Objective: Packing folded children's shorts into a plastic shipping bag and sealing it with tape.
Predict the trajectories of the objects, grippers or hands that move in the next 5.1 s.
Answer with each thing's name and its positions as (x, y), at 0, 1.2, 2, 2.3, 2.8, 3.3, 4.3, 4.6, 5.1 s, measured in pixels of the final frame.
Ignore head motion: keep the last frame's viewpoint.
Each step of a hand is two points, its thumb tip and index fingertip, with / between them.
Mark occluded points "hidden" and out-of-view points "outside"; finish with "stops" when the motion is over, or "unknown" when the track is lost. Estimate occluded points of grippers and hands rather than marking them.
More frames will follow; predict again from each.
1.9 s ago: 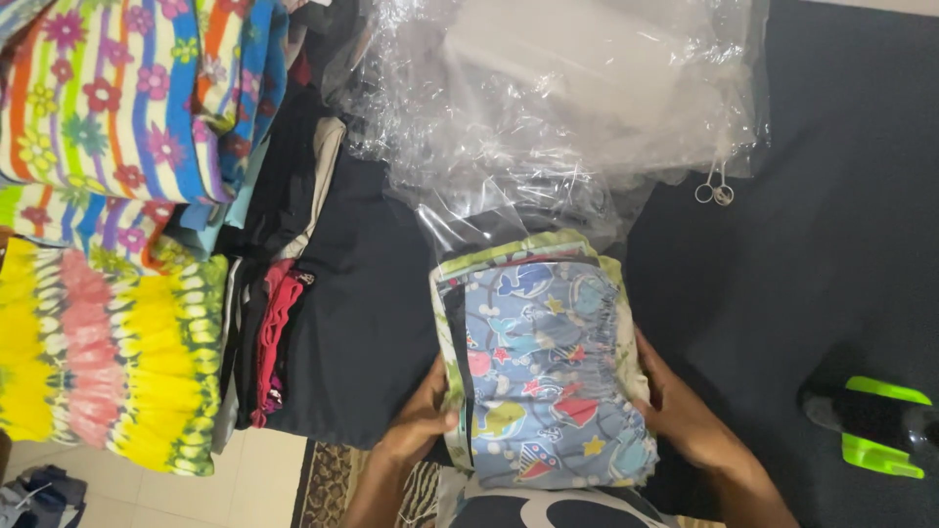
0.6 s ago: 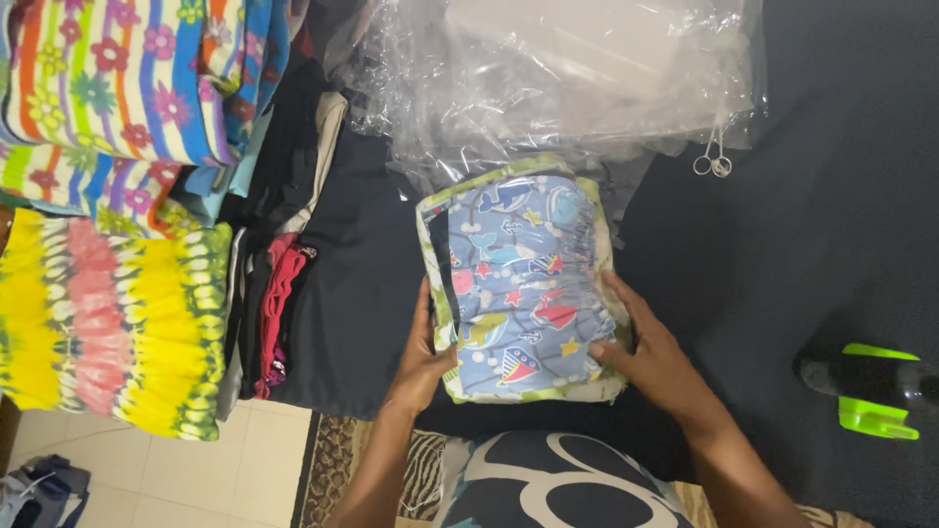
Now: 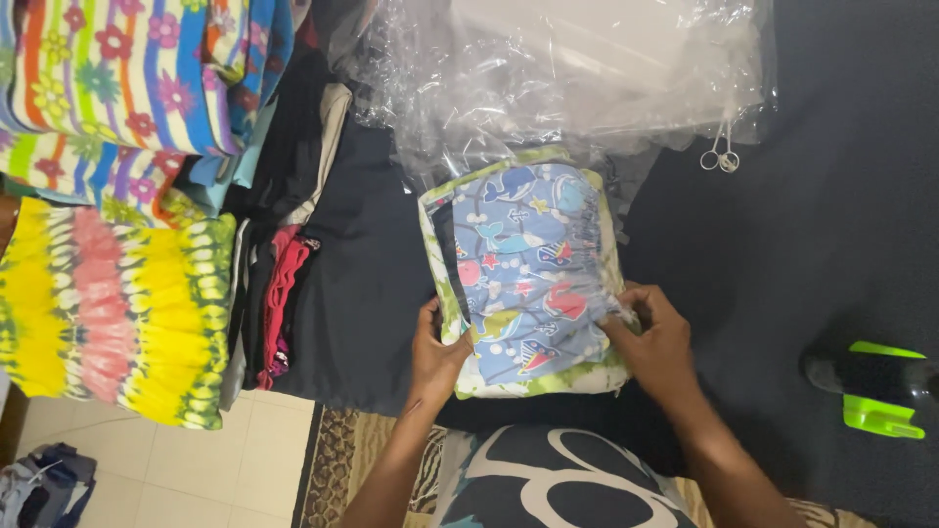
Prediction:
stack of folded children's shorts: (524, 276) (540, 261) (545, 249) (540, 258) (537, 277) (523, 325) (517, 329) (509, 328) (504, 323)
clear plastic shipping bag: (518, 235) (535, 226) (535, 215) (532, 222) (528, 236) (515, 287) (507, 300) (500, 302) (496, 301)
left hand: (485, 333)/(448, 299) (466, 288)/(442, 258) (485, 313)/(469, 275) (453, 307)/(425, 267) (475, 288)/(451, 260) (470, 361)/(454, 312) (435, 354)/(423, 319) (470, 396)/(455, 353) (453, 388)/(441, 341)
right hand: (595, 322)/(615, 301) (545, 343)/(520, 318) (548, 325)/(520, 301) (540, 382)/(564, 320) (613, 321)/(638, 248) (595, 380)/(610, 349) (588, 418)/(611, 331) (585, 406)/(600, 361) (576, 445)/(598, 339)

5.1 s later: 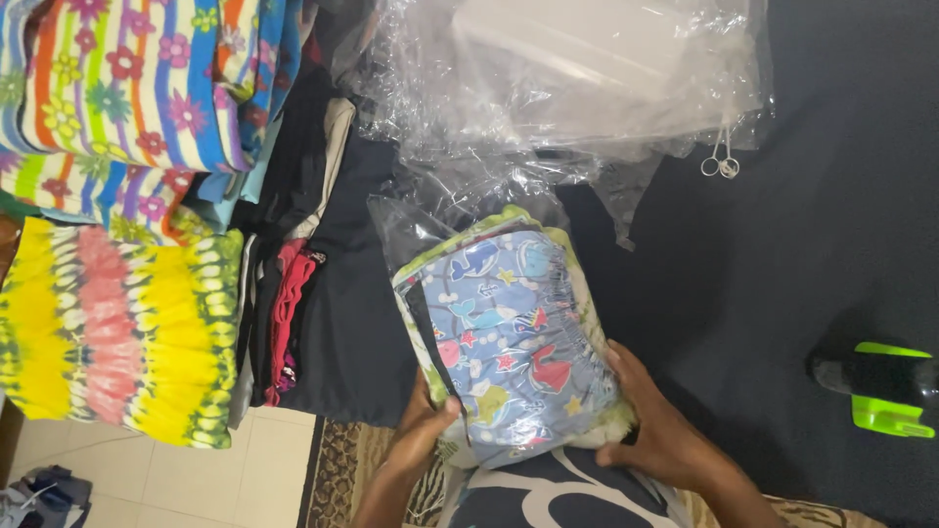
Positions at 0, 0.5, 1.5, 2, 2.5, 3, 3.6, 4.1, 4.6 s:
stack of folded children's shorts: (511, 337) (503, 305) (489, 287) (491, 274) (487, 278) (482, 272) (490, 272) (495, 278) (496, 293)
clear plastic shipping bag: (502, 315) (498, 293) (485, 279) (490, 272) (487, 279) (481, 273) (491, 275) (498, 287) (500, 300)
left hand: (460, 403)/(447, 354) (471, 369)/(444, 309) (448, 388)/(433, 344) (427, 382)/(421, 354) (431, 374)/(423, 372) (446, 394)/(428, 376) (450, 403)/(429, 377) (467, 441)/(455, 402) (389, 363)/(422, 329)
right hand: (585, 460)/(606, 350) (573, 375)/(595, 335) (566, 373)/(577, 327) (612, 345)/(600, 334) (628, 355)/(622, 344) (600, 361)/(613, 334) (626, 364)/(645, 326) (660, 372)/(658, 357) (642, 356)/(650, 294)

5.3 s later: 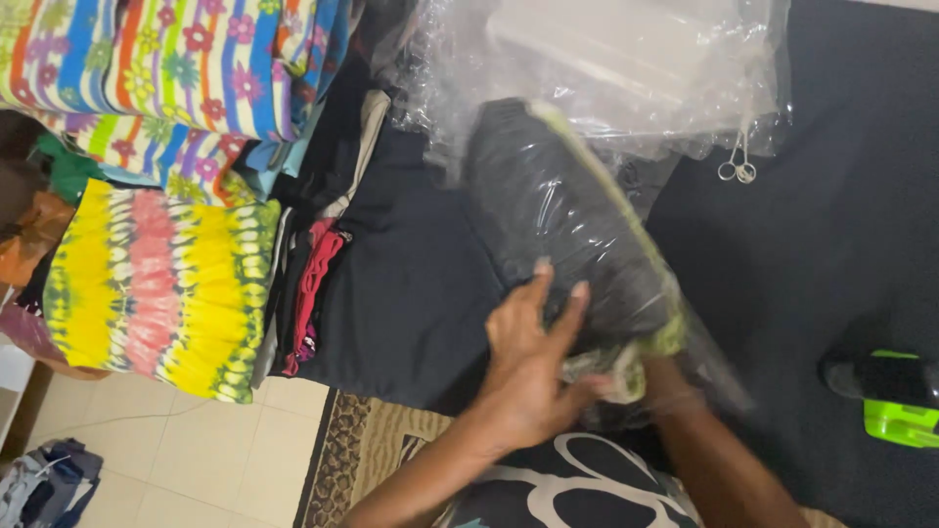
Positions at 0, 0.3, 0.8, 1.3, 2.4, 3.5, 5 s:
stack of folded children's shorts: (575, 242) (604, 253) (592, 259) (593, 264) (606, 270) (599, 248) (600, 245)
clear plastic shipping bag: (584, 257) (611, 263) (598, 278) (600, 283) (605, 284) (598, 265) (599, 259)
left hand: (619, 387)/(585, 286) (692, 393)/(681, 306) (642, 284)/(631, 223) (677, 340)/(666, 269) (563, 238)/(517, 196) (489, 315)/(510, 307) (657, 318)/(663, 270)
right hand: (599, 268)/(553, 259) (581, 308)/(539, 331) (734, 351)/(689, 345) (662, 371)/(674, 354) (670, 404)/(682, 369) (603, 407)/(606, 379) (596, 380)/(588, 373)

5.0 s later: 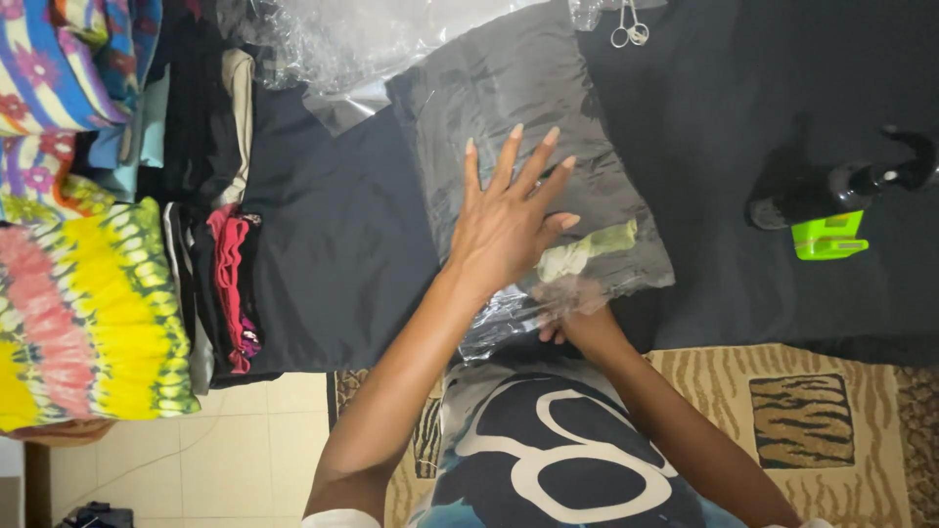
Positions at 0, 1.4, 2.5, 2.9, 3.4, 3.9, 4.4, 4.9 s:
stack of folded children's shorts: (521, 161) (557, 173) (560, 185) (549, 162) stops
clear plastic shipping bag: (524, 176) (560, 182) (559, 190) (550, 169) stops
black spray bottle: (819, 195) (897, 214) (758, 73) stops
green tape dispenser: (827, 232) (827, 232) (827, 232) (823, 230) (752, 196) (742, 209) stops
left hand: (574, 216)/(570, 163) (554, 309)/(540, 252) (552, 317)/(531, 246) (665, 261)/(669, 220) (732, 196)/(758, 137) (718, 203)/(747, 165) (729, 203)/(748, 160) (750, 195)/(741, 164)
right hand: (546, 298)/(538, 294) (821, 227)/(905, 197) (805, 177)/(860, 140) (794, 261)/(880, 233) (708, 232)/(784, 195) (771, 219)/(759, 229) (762, 233)/(751, 232) (764, 229)/(757, 231)

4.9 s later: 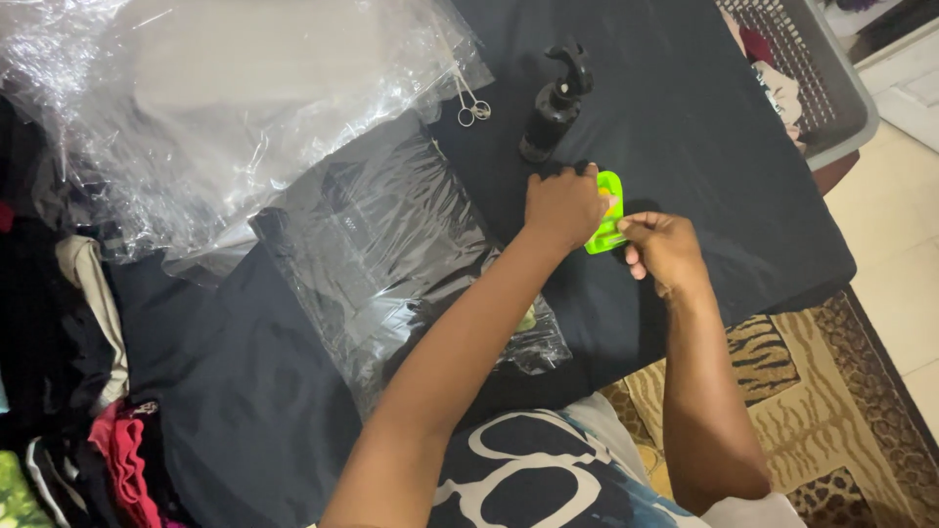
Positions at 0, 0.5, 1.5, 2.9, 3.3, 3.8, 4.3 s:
green tape dispenser: (605, 211) (603, 211) (605, 212) (616, 205) (579, 188) stops
strip of clear tape: hidden hidden hidden (617, 270) (564, 256) (480, 284) (460, 310)
left hand: (602, 199)/(587, 170) (600, 196)/(586, 169) (603, 202)/(588, 168) (605, 204)/(593, 155) (564, 255)/(556, 250) (454, 304)/(459, 295) (456, 332)/(456, 323)
right hand: (625, 225)/(622, 226) (620, 223)/(616, 227) (628, 221)/(628, 224) (624, 274)/(623, 267) (569, 270)/(569, 256) (500, 280)/(505, 278) (470, 316)/(474, 310)

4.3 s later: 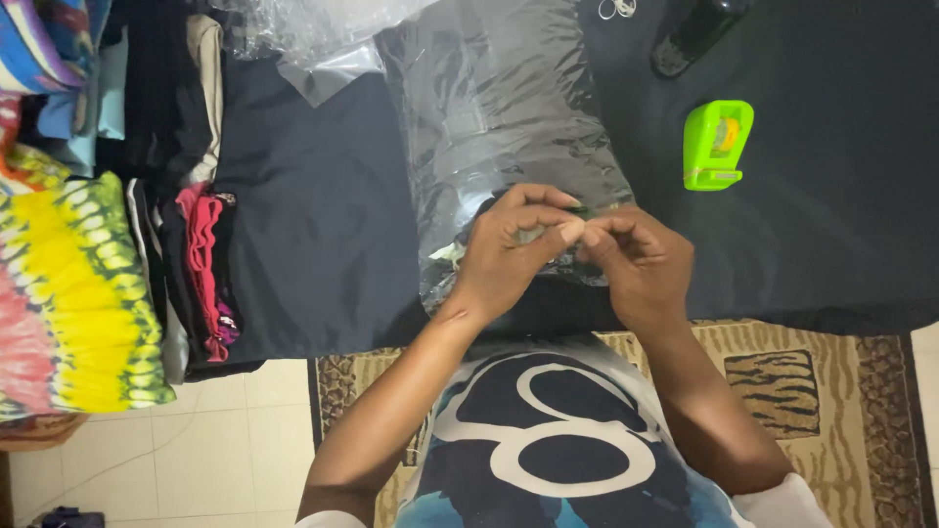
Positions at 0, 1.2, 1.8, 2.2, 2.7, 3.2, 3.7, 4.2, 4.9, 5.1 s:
left hand: (578, 231)/(578, 225) (488, 276)/(522, 246) (504, 296)/(520, 265) (517, 279)/(518, 271) (511, 273)/(517, 269) (504, 271)/(511, 273) (511, 273)/(514, 269) (525, 269)/(526, 264) (518, 250)/(508, 175) (507, 241)/(511, 173)
right hand: (583, 229)/(587, 226) (548, 279)/(541, 270) (548, 279)/(538, 276) (551, 290)/(545, 288) (547, 290)/(549, 271) (537, 282)/(554, 284) (538, 262)/(550, 271) (537, 269)/(545, 274) (544, 286)/(545, 285) (542, 270)/(549, 276)

